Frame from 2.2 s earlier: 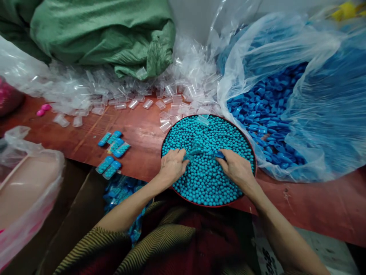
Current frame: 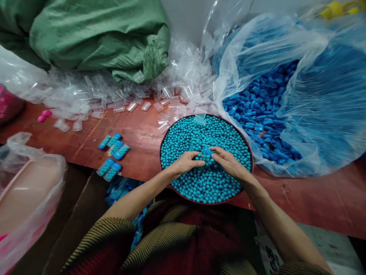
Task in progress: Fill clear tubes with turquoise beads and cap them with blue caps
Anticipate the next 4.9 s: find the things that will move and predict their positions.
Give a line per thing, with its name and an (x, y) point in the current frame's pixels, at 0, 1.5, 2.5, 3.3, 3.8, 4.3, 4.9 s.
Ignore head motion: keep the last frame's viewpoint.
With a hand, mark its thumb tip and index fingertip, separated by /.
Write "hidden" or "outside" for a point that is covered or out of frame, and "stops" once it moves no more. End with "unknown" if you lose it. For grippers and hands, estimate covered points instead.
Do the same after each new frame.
clear tube with beads: (201, 157) (197, 161) (198, 166) (199, 168) (197, 168) (174, 164) hidden
blue cap: (207, 153) (202, 155) (201, 161) (200, 158) (197, 158) (177, 159) hidden
left hand: (206, 164)/(206, 162) (202, 161)/(202, 154) (202, 165)/(202, 156) (203, 161)/(202, 154) (201, 162)/(200, 154) (180, 161)/(179, 157) (167, 158)/(168, 151)
right hand: (211, 154)/(204, 151) (211, 161)/(201, 154) (209, 161)/(210, 151) (189, 173)/(200, 150) (188, 174)/(198, 150) (187, 174)/(189, 152) (252, 125)/(263, 121)

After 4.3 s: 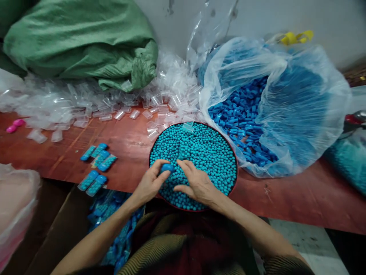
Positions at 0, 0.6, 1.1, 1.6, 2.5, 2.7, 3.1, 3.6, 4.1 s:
clear tube with beads: (184, 151) (184, 151) (185, 154) (186, 157) (182, 158) (183, 158) (183, 157) (182, 157) (184, 161)
blue cap: hidden hidden hidden hidden hidden hidden (203, 141) (188, 152) (188, 156)
handful of blue caps: hidden hidden (234, 128) (207, 132) (193, 137) stops
left hand: (169, 170)/(169, 165) (157, 167)/(158, 160) (182, 161)/(182, 156) (184, 161)/(186, 156) (185, 160)/(186, 157) (186, 160)/(187, 159) (186, 157)/(187, 158) (188, 160)/(187, 157) (189, 161)/(189, 154)
right hand: (178, 182)/(179, 160) (237, 132)/(246, 128) (226, 120)/(223, 123) (215, 128)/(210, 127) (204, 144)/(203, 145) (204, 140)/(203, 142) (208, 140)/(205, 138) (193, 154)/(190, 149) (194, 159)/(193, 159)

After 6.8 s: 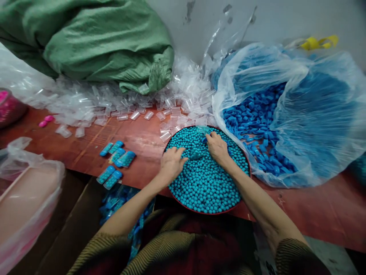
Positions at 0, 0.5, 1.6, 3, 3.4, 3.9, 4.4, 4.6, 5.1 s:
clear tube with beads: (195, 155) (199, 157) (198, 159) (200, 164) (205, 170) (205, 170) (205, 172) (206, 171) (198, 173)
blue cap: (208, 135) (209, 150) (203, 156) (206, 160) (207, 159) (208, 160) (209, 162) (209, 161) (200, 161)
left hand: (183, 157)/(183, 150) (200, 159)/(199, 156) (202, 162)/(202, 152) (204, 166)/(203, 154) (207, 166)/(206, 154) (208, 167)/(205, 157) (206, 169)/(206, 158) (209, 167)/(207, 158) (199, 165)/(199, 160)
right hand: (210, 142)/(206, 139) (213, 151)/(211, 152) (207, 161)/(201, 157) (209, 161)/(207, 149) (195, 176)/(204, 151) (200, 176)/(202, 156) (202, 174)/(202, 158) (196, 178)/(204, 156) (190, 180)/(196, 158)

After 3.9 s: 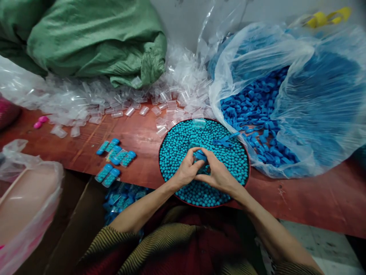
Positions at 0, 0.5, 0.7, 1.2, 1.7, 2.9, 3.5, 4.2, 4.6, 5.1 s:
clear tube with beads: (201, 164) (201, 166) (202, 166) (194, 167) (139, 157) stops
blue cap: (200, 155) (201, 158) (201, 156) (192, 156) (141, 150) stops
clear tube with beads: hidden hidden hidden hidden (191, 146) (195, 149) (200, 151) (199, 154) (198, 156) (201, 161)
blue cap: hidden hidden hidden hidden (217, 140) (211, 147) (207, 146) (202, 151) (202, 152) (205, 156)
left hand: (204, 161)/(202, 151) (203, 163)/(202, 152) (205, 161)/(203, 153) (195, 160)/(195, 155) (183, 149)/(183, 143) (198, 149)/(198, 148) (202, 153)/(199, 149) (203, 155)/(205, 145) (202, 157)/(205, 148) (204, 160)/(209, 152)
right hand: (197, 171)/(198, 150) (199, 169)/(199, 153) (193, 173)/(200, 151) (188, 175)/(192, 152) (218, 143)/(216, 141) (215, 153)/(209, 150) (210, 149)/(210, 151) (207, 154)/(209, 161) (207, 157)/(209, 164) (208, 160)/(210, 168)

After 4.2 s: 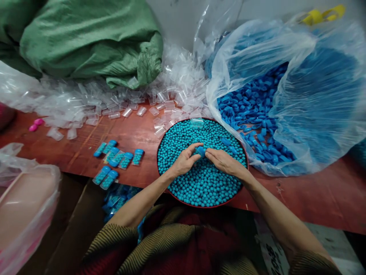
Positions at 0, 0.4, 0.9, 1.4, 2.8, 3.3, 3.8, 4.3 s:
clear tube with beads: (197, 154) (196, 156) (199, 161) (198, 162) (200, 167) (193, 168) (168, 161) (145, 153)
blue cap: (201, 150) (200, 152) (203, 156) (200, 156) (200, 157) (192, 157) (168, 152) (146, 147)
blue cap: (226, 142) (226, 142) (226, 142) (226, 142) (226, 142) (226, 142) (225, 141) (212, 139)
left hand: (201, 156)/(204, 145) (200, 157)/(203, 148) (202, 160)/(207, 152) (201, 159)/(202, 151) (202, 160)/(202, 152) (194, 160)/(196, 155) (160, 147)/(159, 139) (197, 145)/(197, 138)
right hand: (205, 154)/(208, 161) (205, 157)/(207, 164) (206, 160)/(209, 168) (205, 159)/(199, 157) (191, 172)/(198, 150) (188, 176)/(191, 152) (224, 145)/(228, 141) (212, 144)/(210, 138)

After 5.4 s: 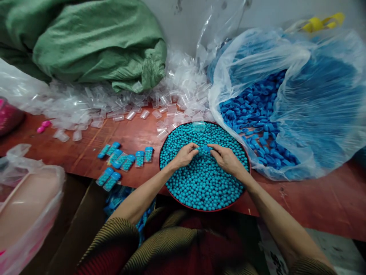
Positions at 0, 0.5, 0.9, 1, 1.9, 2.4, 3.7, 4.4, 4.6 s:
clear tube with beads: (200, 151) (200, 152) (199, 153) (198, 154) (200, 157) (202, 162) (147, 158) (134, 165) (134, 165)
blue cap: (206, 149) (205, 149) (203, 150) (201, 150) (201, 153) (203, 153) (151, 152) (133, 158) (133, 158)
left hand: (198, 151)/(199, 151) (198, 151)/(197, 150) (199, 153)/(200, 148) (201, 155)/(202, 145) (204, 157)/(204, 149) (205, 157)/(205, 149) (154, 154)/(153, 148) (184, 143)/(184, 135) (185, 138)/(184, 129)
right hand: (209, 152)/(203, 149) (208, 152)/(205, 152) (207, 152)/(206, 153) (206, 152)/(205, 154) (208, 152)/(208, 143) (195, 166)/(201, 144) (208, 165)/(209, 150) (190, 186)/(185, 178) (201, 147)/(194, 144)

